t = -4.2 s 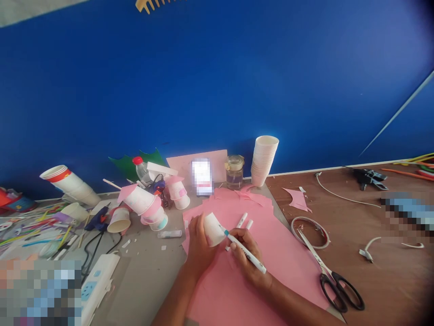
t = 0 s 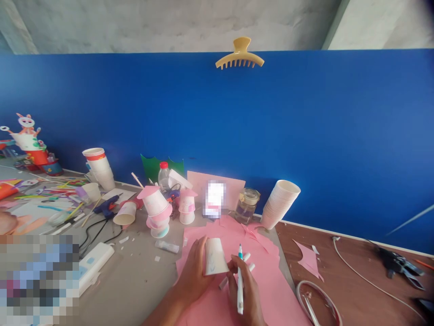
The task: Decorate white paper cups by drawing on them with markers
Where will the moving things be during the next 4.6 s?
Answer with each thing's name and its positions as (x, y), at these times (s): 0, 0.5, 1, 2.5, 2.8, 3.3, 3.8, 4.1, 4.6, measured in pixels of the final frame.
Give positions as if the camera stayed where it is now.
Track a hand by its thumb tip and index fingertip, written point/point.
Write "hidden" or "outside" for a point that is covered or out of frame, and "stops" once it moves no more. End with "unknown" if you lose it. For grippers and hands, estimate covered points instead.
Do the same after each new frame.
white paper cup: (216, 256) (217, 256) (216, 255) (214, 251) (214, 249) (214, 248) (211, 252) stops
white marker with teal band: (240, 281) (239, 279) (239, 279) (237, 279) (244, 275) (262, 267) (265, 269) (267, 270) (267, 273)
white cap of teal marker: (252, 267) (252, 267) (252, 267) (252, 267) (252, 267) (252, 267) (252, 267) (252, 267) (240, 283)
left hand: (215, 265)/(205, 238) (220, 274)/(210, 237) (219, 269)/(210, 235) (215, 266)/(208, 233) (209, 265)/(207, 233) (213, 273)/(223, 257) (229, 296)/(244, 292) (239, 317)/(249, 303) outside/(248, 307)
right hand: (231, 272)/(229, 260) (231, 273)/(230, 259) (230, 272)/(229, 259) (229, 271)/(226, 260) (236, 268)/(236, 255) (251, 259)/(255, 247) unknown

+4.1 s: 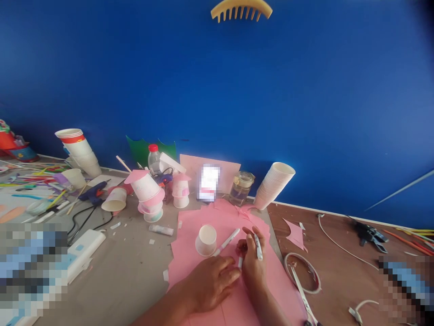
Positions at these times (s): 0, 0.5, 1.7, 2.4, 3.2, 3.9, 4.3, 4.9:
white paper cup: (206, 240) (206, 240) (206, 240) (206, 240) (206, 240) (203, 230) (202, 230) (206, 234)
white marker with teal band: (258, 246) (258, 249) (247, 250) (242, 257) (244, 258) (248, 237) (243, 238) (252, 238)
white cap of teal marker: (240, 263) (236, 263) (218, 248) (221, 259) (218, 260) (252, 220) (248, 222) (255, 229)
white marker with purple band: (227, 242) (227, 242) (227, 242) (227, 242) (227, 242) (227, 242) (227, 242) (222, 251)
left hand: (232, 288)/(241, 275) (234, 302)/(240, 278) (214, 242)/(219, 247) (219, 256)/(227, 253) (219, 266)/(226, 248) (206, 237)/(195, 215) (204, 236)/(194, 215) (207, 241)/(200, 219)
right hand: (251, 234)/(251, 228) (250, 236)/(251, 227) (246, 235)/(238, 250) (235, 246)/(225, 243) (234, 248)/(224, 249) (247, 240)/(246, 223) (250, 242)/(238, 229) (231, 248)/(220, 246)

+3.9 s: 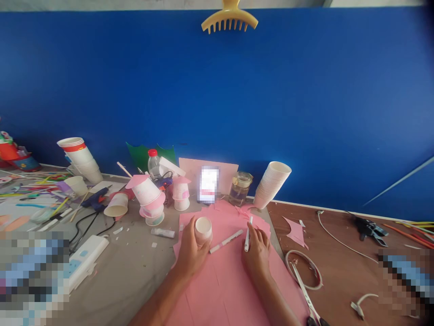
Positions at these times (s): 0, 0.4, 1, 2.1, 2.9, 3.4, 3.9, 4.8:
white paper cup: (203, 230) (202, 230) (206, 234) (216, 236) stops
white marker with purple band: (227, 241) (227, 241) (222, 249) hidden (225, 257) (220, 251) (219, 252) (246, 252)
left hand: (207, 238)/(196, 217) (206, 237)/(195, 217) (209, 242)/(201, 220) (219, 261)/(226, 252) (216, 255)/(223, 251) (216, 256)/(225, 249) (213, 252)/(219, 248) (226, 254)/(228, 262)
right hand: (248, 239)/(246, 223) (251, 241)/(239, 229) (232, 247)/(222, 246) (225, 254)/(216, 254) (225, 250)/(224, 253) (229, 252)/(218, 242) (227, 251)/(217, 242) (242, 252)/(230, 247)

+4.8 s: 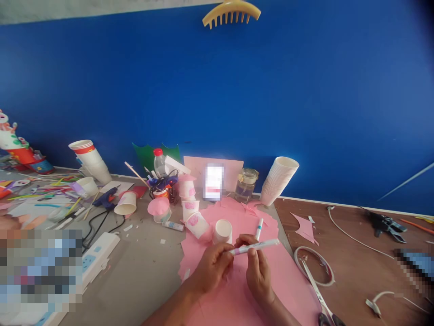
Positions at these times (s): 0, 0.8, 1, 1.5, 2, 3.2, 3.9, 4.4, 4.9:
white paper cup: (222, 233) (222, 233) (222, 233) (222, 233) (222, 233) (223, 234) (221, 235) (225, 241) (224, 242)
white marker with purple band: (254, 246) (251, 242) (247, 240) (247, 240) (248, 240) (242, 246) (238, 247) (243, 248) (251, 263)
left hand: (233, 250)/(236, 258) (245, 258)/(249, 266) (239, 258)/(240, 271) (242, 259)/(241, 264) (242, 254)/(238, 271) (214, 235)/(213, 228) (226, 250)/(222, 231) (223, 250)/(214, 219) (222, 249)/(215, 222)
right hand: (250, 248)/(238, 243) (244, 246)/(232, 258) (241, 246)/(232, 259) (242, 241)/(236, 255) (244, 240)/(237, 251) (234, 241)/(234, 226) (234, 243)/(231, 230) (235, 239)/(232, 232) (244, 260)/(238, 242)

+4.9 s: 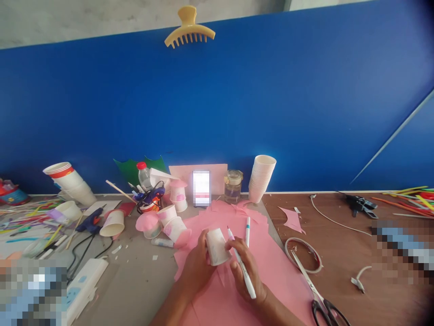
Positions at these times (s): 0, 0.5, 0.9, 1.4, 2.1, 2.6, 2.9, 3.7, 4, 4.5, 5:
white marker with purple band: (241, 264) (241, 275) (242, 271) (242, 269) (243, 269) (244, 267) (244, 267) (243, 265) (243, 265) (244, 265) (249, 260)
right hand: (235, 263)/(228, 245) (229, 261)/(227, 249) (229, 259)/(227, 248) (232, 260)/(225, 251) (233, 256)/(224, 252) (231, 254)/(225, 250) (232, 254)/(225, 250) (232, 253)/(225, 249) (232, 253)/(225, 249) (232, 253)/(225, 249) (236, 248)/(230, 248)

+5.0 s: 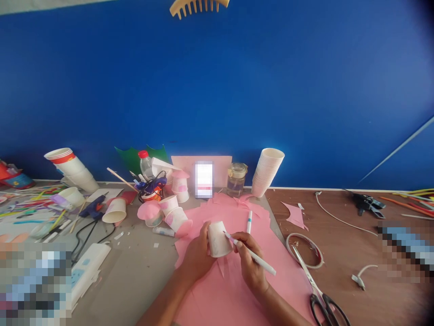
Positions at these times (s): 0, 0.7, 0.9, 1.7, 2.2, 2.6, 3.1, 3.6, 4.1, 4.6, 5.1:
white marker with purple band: (250, 253) (250, 252) (249, 252) (240, 257) (235, 262) (230, 265) (232, 260) (237, 253) (244, 253) stops
right hand: (238, 240)/(231, 240) (238, 241)/(232, 242) (238, 241)/(231, 242) (232, 247)/(227, 238) (230, 250)/(220, 243) (227, 254)/(220, 258) (229, 250)/(221, 252) (231, 243)/(226, 247) (236, 243)/(230, 237) (237, 244)/(231, 239) (234, 247)/(229, 242)

